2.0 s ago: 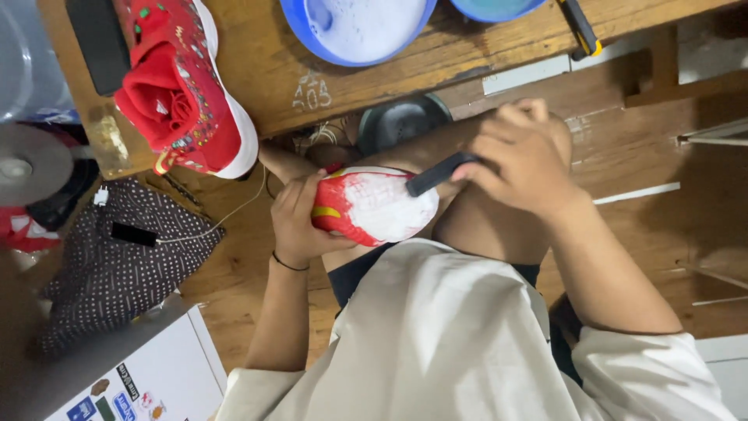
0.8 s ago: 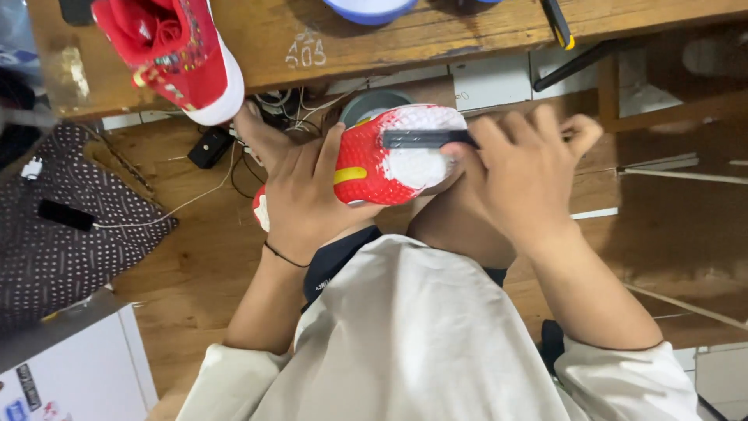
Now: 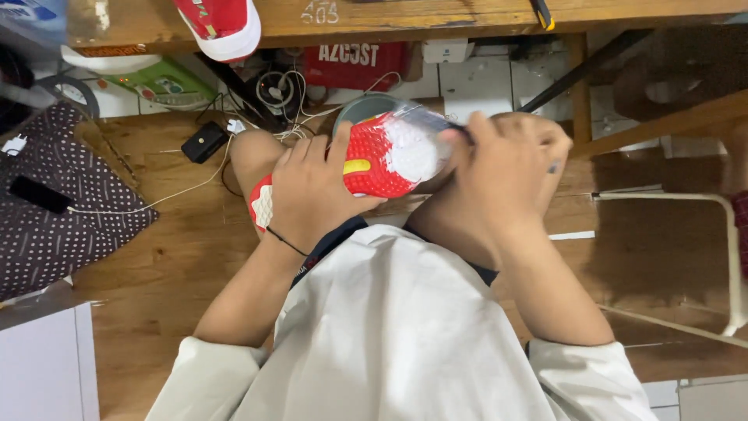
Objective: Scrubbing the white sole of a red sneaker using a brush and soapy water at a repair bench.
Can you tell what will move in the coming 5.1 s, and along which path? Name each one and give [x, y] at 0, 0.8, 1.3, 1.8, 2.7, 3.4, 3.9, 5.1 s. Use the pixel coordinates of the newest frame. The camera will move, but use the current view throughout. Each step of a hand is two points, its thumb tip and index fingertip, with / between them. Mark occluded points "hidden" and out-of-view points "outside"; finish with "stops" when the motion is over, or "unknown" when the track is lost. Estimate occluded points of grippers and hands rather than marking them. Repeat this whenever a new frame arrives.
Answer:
red sneaker with foamy sole: [374, 158] [371, 139] [366, 137] [368, 142] [352, 131] [347, 123] [348, 125] [348, 137]
black scrubbing brush: [450, 129] [439, 120] [427, 123] [452, 110] [432, 130] [428, 127] [415, 138] [427, 120]
left hand: [381, 188]/[346, 125] [378, 177]/[342, 110] [376, 171]/[337, 109] [378, 177]/[342, 115] [373, 174]/[320, 113] [365, 169]/[313, 103] [366, 172]/[315, 110] [356, 177]/[317, 119]
right hand: [451, 134]/[471, 131] [438, 129]/[460, 124] [422, 124]/[443, 129] [447, 118]/[468, 119] [426, 132]/[455, 139] [422, 131]/[446, 132] [409, 141]/[435, 144] [423, 124]/[443, 128]

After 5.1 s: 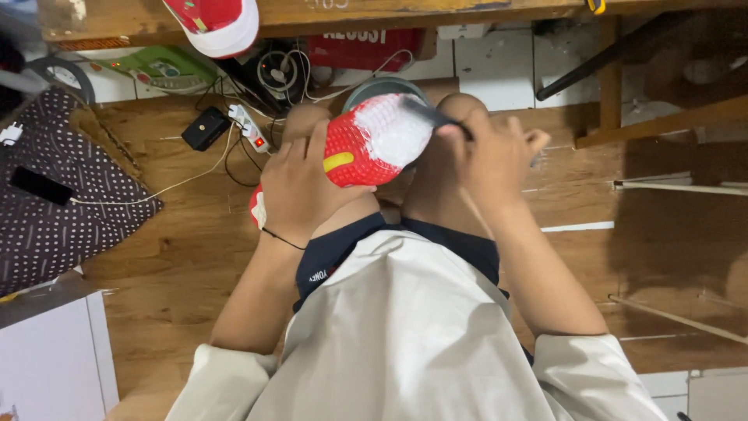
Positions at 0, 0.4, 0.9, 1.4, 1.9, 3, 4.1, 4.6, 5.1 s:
red sneaker with foamy sole: [360, 144] [350, 145] [350, 150] [357, 155] [356, 159] [349, 155] [344, 152] [343, 147] [358, 160]
black scrubbing brush: [449, 123] [426, 122] [440, 113] [430, 146] [414, 152] [405, 170] [429, 153] [444, 132] [430, 139]
left hand: [369, 187]/[326, 124] [362, 184]/[320, 120] [368, 185]/[316, 130] [373, 186]/[324, 138] [365, 190]/[324, 140] [361, 186]/[319, 136] [357, 185]/[308, 137] [356, 180]/[308, 133] [371, 188]/[329, 140]
right hand: [444, 127]/[466, 131] [424, 128]/[449, 134] [432, 112]/[456, 117] [422, 147]/[450, 155] [407, 155]/[430, 156] [405, 170]/[423, 174] [423, 155]/[445, 156] [437, 132]/[454, 132] [422, 141]/[440, 141]

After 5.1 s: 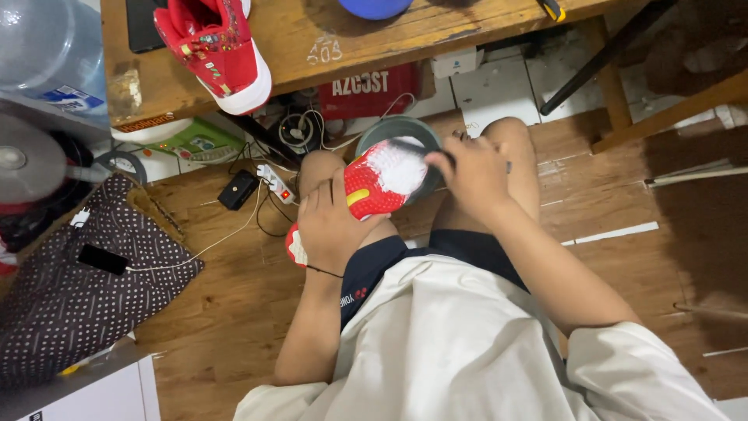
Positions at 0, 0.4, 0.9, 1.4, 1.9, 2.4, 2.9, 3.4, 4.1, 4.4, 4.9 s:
red sneaker with foamy sole: [372, 184] [370, 184] [372, 188] [367, 182] [364, 184] [365, 182] [361, 183] [353, 178] stops
black scrubbing brush: [435, 154] [409, 164] [407, 147] [424, 145] [425, 152] [412, 172] [419, 175] [433, 164] [438, 152] [444, 148] [414, 178]
left hand: [387, 209]/[343, 169] [385, 208]/[340, 169] [387, 210]/[345, 172] [386, 209]/[338, 172] [383, 211]/[334, 174] [382, 211]/[334, 173] [377, 214]/[329, 172] [374, 211]/[320, 169] stops
right hand: [428, 157]/[445, 155] [405, 166]/[418, 159] [404, 152]/[420, 151] [423, 148]/[441, 150] [419, 153]/[437, 157] [412, 176]/[428, 176] [421, 179]/[435, 177] [432, 165]/[448, 165] [434, 152]/[451, 155] [440, 151]/[455, 153] [412, 181]/[423, 175]

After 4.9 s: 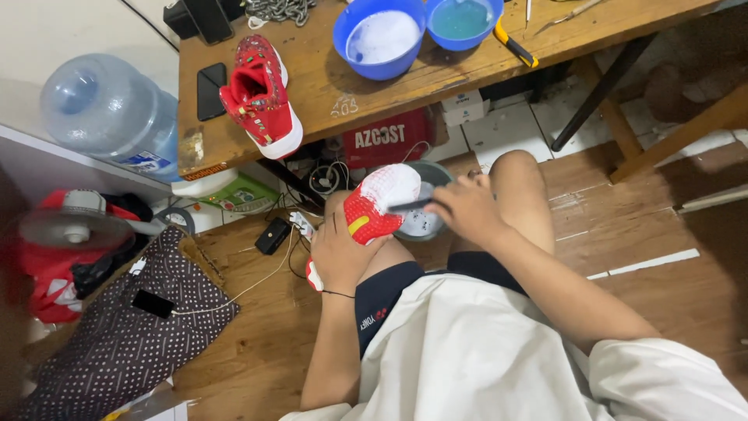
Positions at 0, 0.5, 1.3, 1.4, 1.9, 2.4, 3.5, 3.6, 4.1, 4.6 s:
red sneaker with foamy sole: [373, 208] [376, 204] [382, 205] [380, 205] [375, 204] [385, 206] [395, 217] stops
black scrubbing brush: [427, 203] [430, 194] [449, 182] [434, 202] [446, 194] [443, 207] [452, 192] [444, 204] [438, 205] [438, 203]
left hand: [392, 236]/[344, 201] [395, 233]/[347, 199] [401, 236]/[351, 200] [397, 233]/[350, 201] [390, 229]/[345, 200] [399, 231]/[356, 199] [405, 240]/[373, 199] [406, 240]/[375, 199] [407, 241]/[380, 203] [408, 243]/[380, 203]
right hand: [425, 206]/[435, 200] [430, 195]/[440, 194] [447, 186]/[463, 184] [432, 204]/[442, 200] [441, 196]/[450, 191] [439, 210]/[450, 203] [449, 196]/[463, 192] [439, 206]/[451, 201] [436, 210]/[445, 204] [434, 207]/[443, 202]

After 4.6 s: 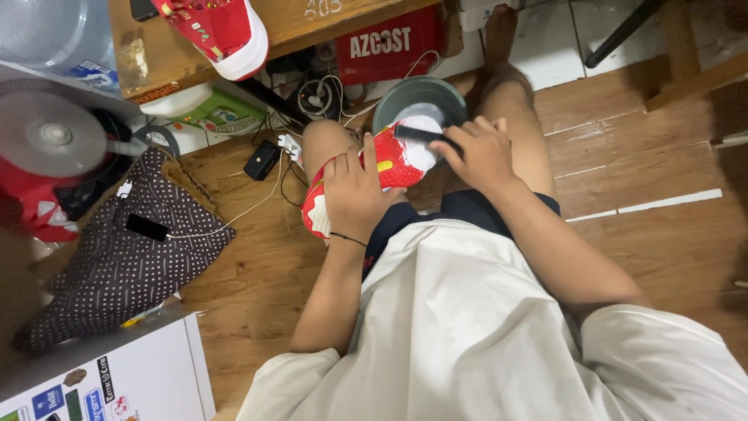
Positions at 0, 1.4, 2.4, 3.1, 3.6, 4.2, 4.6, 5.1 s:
red sneaker with foamy sole: [387, 160] [359, 154] [362, 128] [338, 117] [183, 293] [386, 84] [376, 87] [387, 93]
black scrubbing brush: [438, 138] [449, 122] [478, 87] [479, 89] [526, 65] outside outside outside
left hand: [400, 186]/[368, 139] [382, 178]/[325, 136] [387, 173]/[313, 121] [380, 188]/[262, 119] [477, 51]/[455, 43] [394, 146]/[321, 65] [382, 141]/[322, 73] [385, 148]/[339, 72]
right hand: [433, 144]/[445, 138] [451, 133]/[463, 119] [475, 102]/[473, 82] [473, 103]/[467, 80] [523, 80]/[539, 61] [549, 8]/outside outside outside

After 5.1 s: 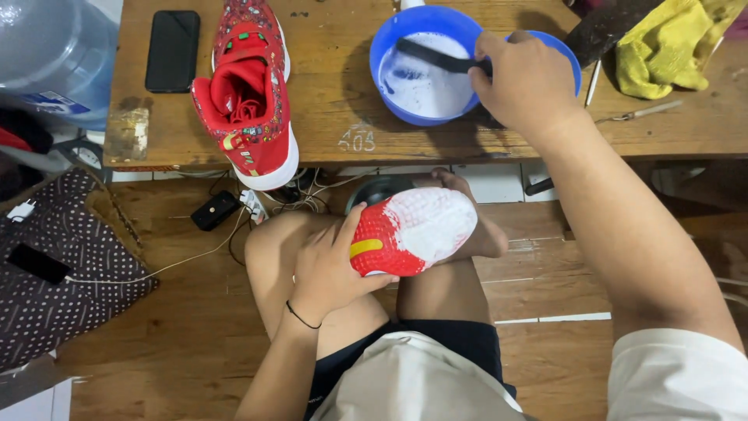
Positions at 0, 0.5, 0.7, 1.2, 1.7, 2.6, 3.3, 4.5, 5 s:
red sneaker with foamy sole: [403, 234] [401, 229] [400, 230] [401, 235] [401, 240] [405, 240] [410, 254] [414, 243] [379, 251]
black scrubbing brush: [453, 63] [458, 51] [465, 31] [490, 58] [493, 59] [558, 174] [502, 136] stops
left hand: [391, 280]/[363, 205] [394, 278]/[361, 200] [395, 278]/[360, 200] [394, 281]/[362, 206] [397, 287]/[363, 209] [399, 286]/[366, 210] [401, 292]/[376, 221] [401, 286]/[370, 222] [368, 294]/[324, 235]
right hand: [475, 71]/[482, 53] [482, 62]/[488, 47] [493, 43]/[509, 42] [517, 76]/[531, 59] [524, 78]/[537, 55] [593, 186]/[591, 188] [507, 184]/[505, 182] [634, 23]/outside [596, 15]/outside

